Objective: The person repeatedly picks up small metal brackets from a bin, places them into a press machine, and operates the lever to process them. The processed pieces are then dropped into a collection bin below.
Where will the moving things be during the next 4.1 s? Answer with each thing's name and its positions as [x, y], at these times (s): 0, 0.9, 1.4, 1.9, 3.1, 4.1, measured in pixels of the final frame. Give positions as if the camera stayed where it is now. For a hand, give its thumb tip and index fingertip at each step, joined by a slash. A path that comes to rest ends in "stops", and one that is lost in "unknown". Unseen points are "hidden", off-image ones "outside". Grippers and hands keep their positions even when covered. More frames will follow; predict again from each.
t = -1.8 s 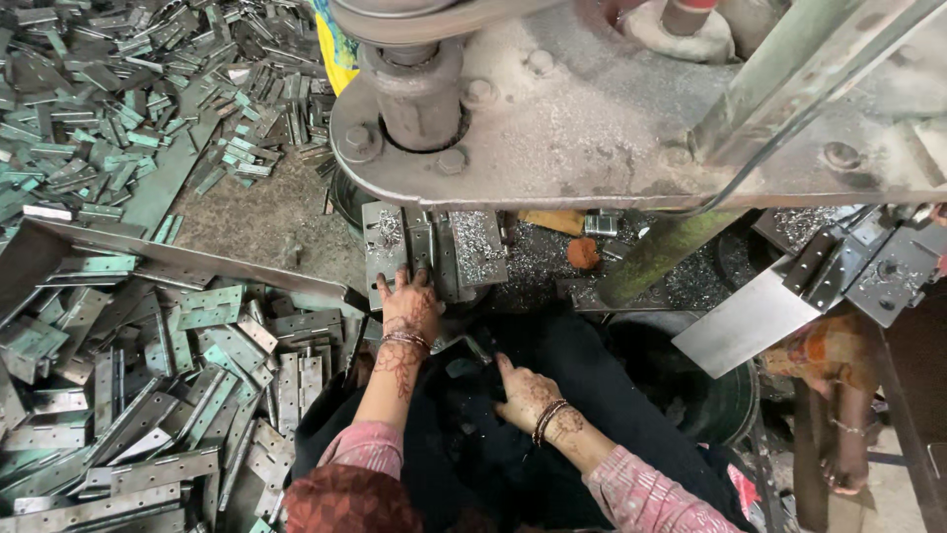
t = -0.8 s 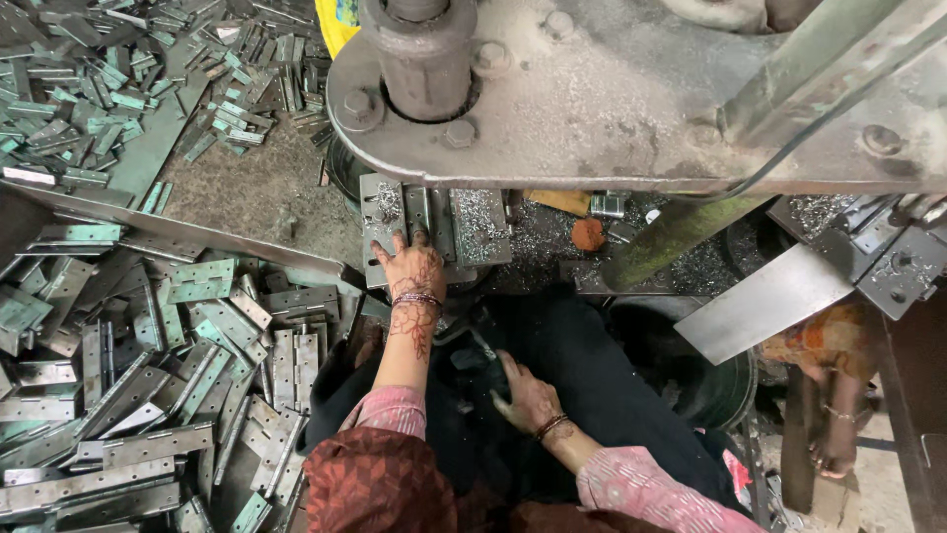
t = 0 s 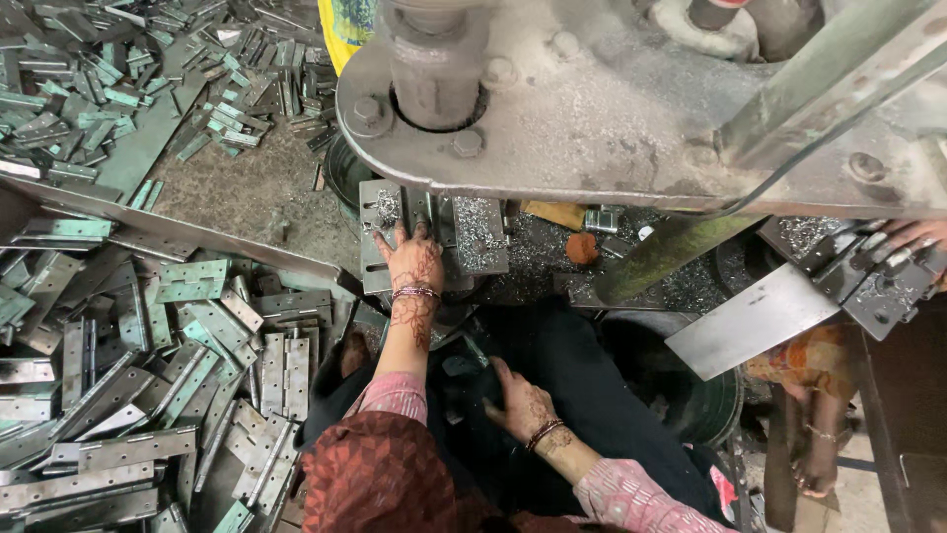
bent metal lever with black grip: [484, 364] [479, 365] [483, 364] [479, 355] [459, 344] [483, 363]
steel hinge: [431, 218] [423, 211] [431, 205] [431, 255] [433, 272] [434, 242]
left hand: [432, 249]/[433, 244] [428, 245]/[420, 221] [428, 244]/[426, 222] [441, 307]/[431, 284] [423, 296]/[408, 267] [433, 286]/[435, 269]
right hand: [486, 406]/[496, 356] [482, 406]/[490, 355] [484, 403]/[494, 353] [487, 399]/[495, 346] [460, 312]/[446, 282] [482, 404]/[491, 354]

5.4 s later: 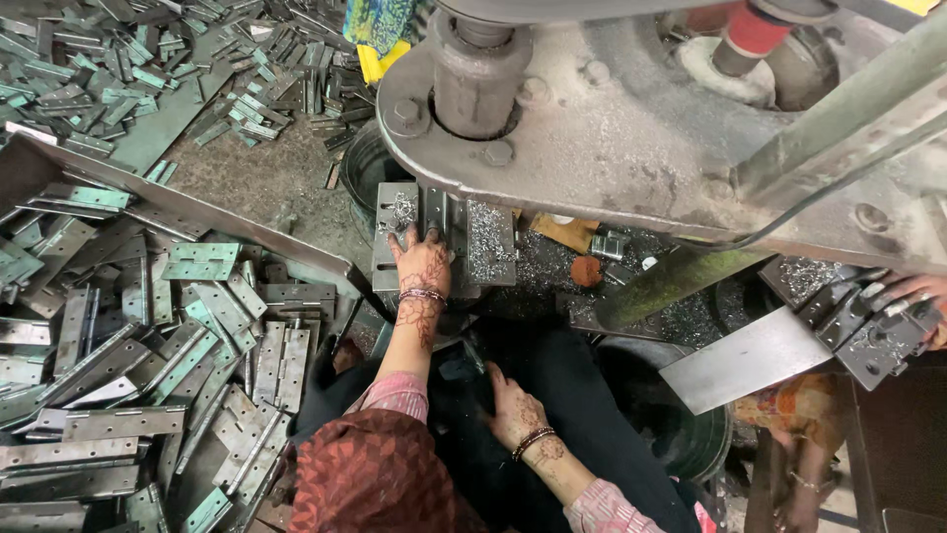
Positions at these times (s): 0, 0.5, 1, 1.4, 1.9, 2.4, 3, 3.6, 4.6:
steel hinge: [444, 222] [445, 215] [442, 204] [446, 199] hidden hidden hidden hidden hidden
steel hinge: hidden hidden hidden hidden hidden [242, 412] [245, 336] [427, 267] [435, 236]
left hand: [441, 252]/[444, 246] [444, 264]/[444, 246] [449, 244]/[436, 221] [452, 247]/[442, 226] [290, 333]/[273, 313] [273, 415]/[244, 396] [243, 357]/[228, 314] [418, 284]/[415, 252] [427, 283]/[433, 263]
right hand: [481, 413]/[492, 362] [478, 404]/[491, 358] [481, 407]/[493, 357] [479, 399]/[492, 356] [508, 381]/[495, 345] [502, 380]/[490, 342] [495, 391]/[484, 352] [496, 397]/[483, 363] [470, 408]/[484, 361]

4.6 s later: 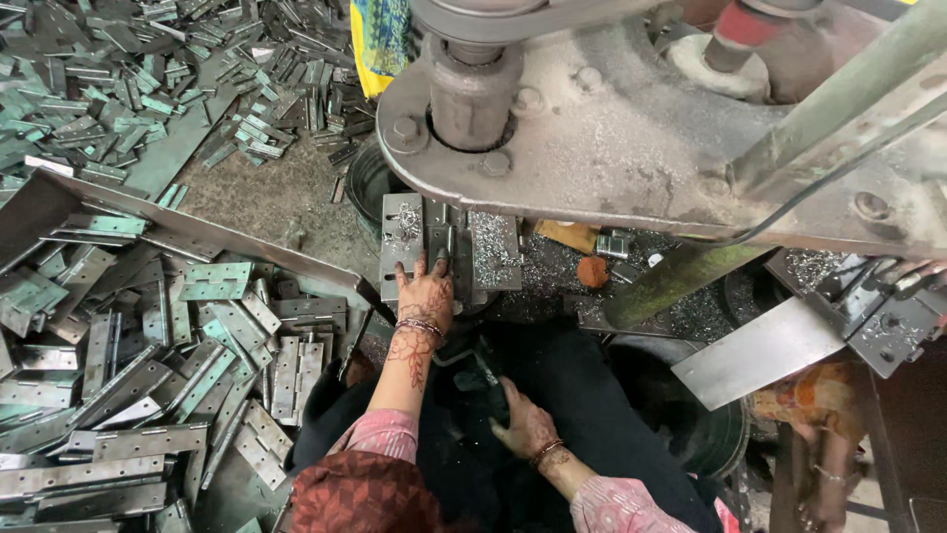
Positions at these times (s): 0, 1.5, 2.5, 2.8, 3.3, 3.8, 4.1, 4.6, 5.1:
steel hinge: [450, 255] [444, 244] [449, 241] [446, 236] [449, 234] [444, 230] [445, 231] [447, 224] [443, 281]
left hand: [444, 301]/[449, 281] [446, 284]/[443, 276] [451, 282]/[448, 273] [445, 281]/[446, 274] [453, 272]/[448, 263] [444, 269]/[440, 250] [443, 263]/[439, 249] [440, 262]/[441, 242] [446, 329]/[441, 318]

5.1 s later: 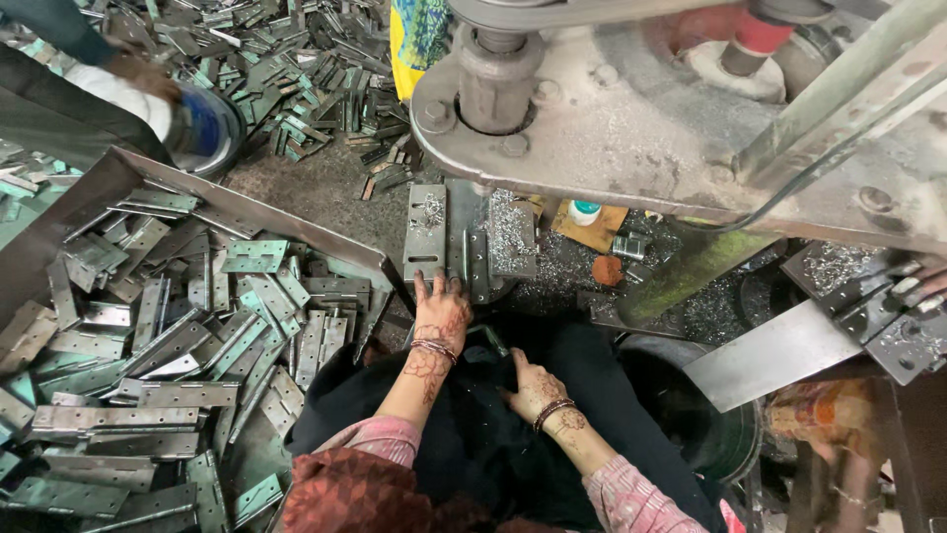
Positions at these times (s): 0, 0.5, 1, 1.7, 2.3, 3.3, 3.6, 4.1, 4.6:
steel hinge: [465, 264] [456, 276] [504, 279] [464, 262] [469, 247] [462, 225] [459, 230] [466, 227] [461, 220]
left hand: [465, 309]/[460, 299] [460, 282]/[461, 261] [454, 277]/[456, 259] [459, 304]/[454, 282] [468, 291]/[468, 264] [463, 271]/[460, 256] [458, 270]/[455, 264] [465, 254]/[463, 248] [461, 260]/[464, 243]
right hand: [503, 393]/[516, 346] [497, 386]/[512, 347] [530, 292]/[535, 291] [476, 321]/[469, 293] [496, 407]/[509, 355] [494, 397]/[509, 354] [497, 401]/[510, 352] [498, 404]/[511, 357] [501, 399]/[510, 349]

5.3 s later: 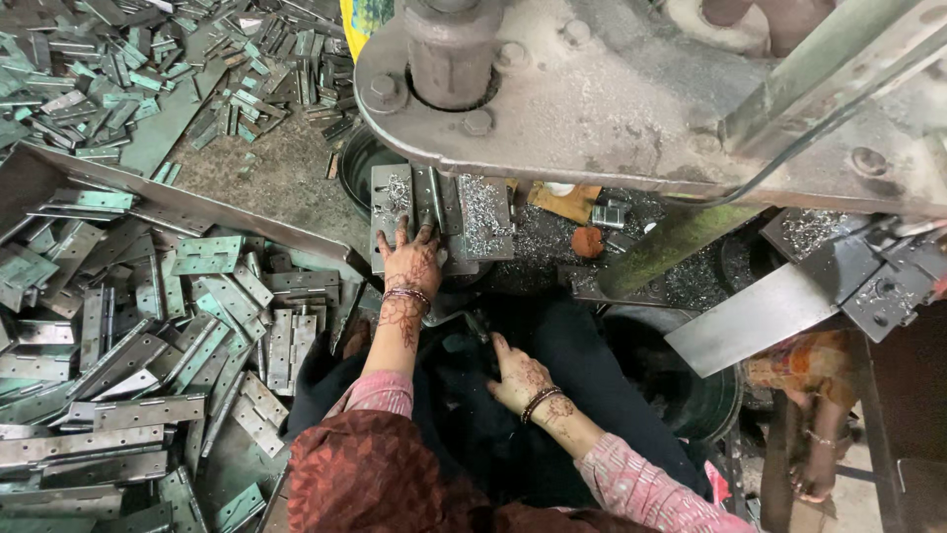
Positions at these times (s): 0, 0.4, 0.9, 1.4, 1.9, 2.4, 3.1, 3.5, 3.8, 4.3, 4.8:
bent metal lever with black grip: [484, 339] [487, 352] [483, 348] [485, 357] [480, 328] [453, 296] [454, 296] [453, 299] [455, 297] [467, 304] [470, 321]
left hand: [431, 258]/[440, 236] [435, 254]/[438, 239] [439, 248]/[434, 229] [439, 239]/[431, 223] [387, 276]/[376, 234] [328, 327]/[310, 296] [272, 376]/[235, 358] [270, 441]/[245, 423] [268, 467]/[265, 441] [282, 459]/[281, 433] [268, 493]/[257, 463]
right hand: [490, 385]/[497, 332] [484, 390]/[497, 348] [490, 395]/[497, 342] [484, 394]/[496, 352] [493, 382]/[492, 325] [478, 318]/[478, 300] [481, 317]/[477, 279] [482, 318]/[478, 279] [484, 318]/[481, 279] [499, 332]/[499, 292] [495, 359]/[494, 317]

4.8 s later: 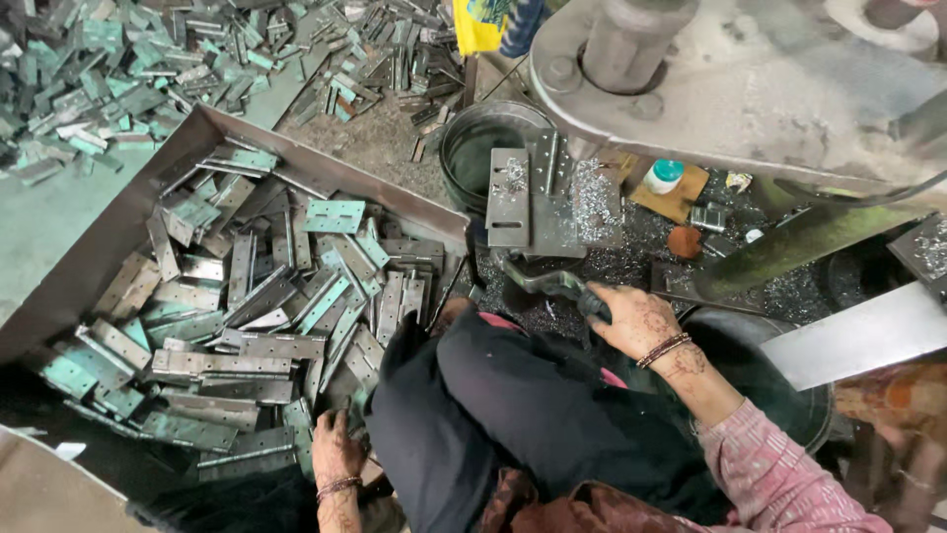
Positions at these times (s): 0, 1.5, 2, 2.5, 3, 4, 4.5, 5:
bent metal lever with black grip: [568, 287] [570, 280] [569, 291] [569, 289] [572, 293] [567, 305] [565, 320] [566, 327]
steel hinge: hidden hidden [259, 352] [301, 318] [416, 273] [528, 213] [539, 202] [537, 196]
left hand: [350, 437]/[343, 408] [326, 419]/[298, 393] [247, 367]/[246, 337] [288, 347]/[276, 311] [417, 288]/[396, 263] [542, 269]/[535, 245] [552, 266]/[545, 232] [548, 267]/[544, 235]
right hand: [591, 324]/[591, 286] [568, 326]/[576, 285] [578, 330]/[582, 293] [578, 329]/[583, 292] [576, 335]/[582, 295] [572, 344]/[583, 315] [569, 379]/[576, 333] [568, 376]/[577, 329]

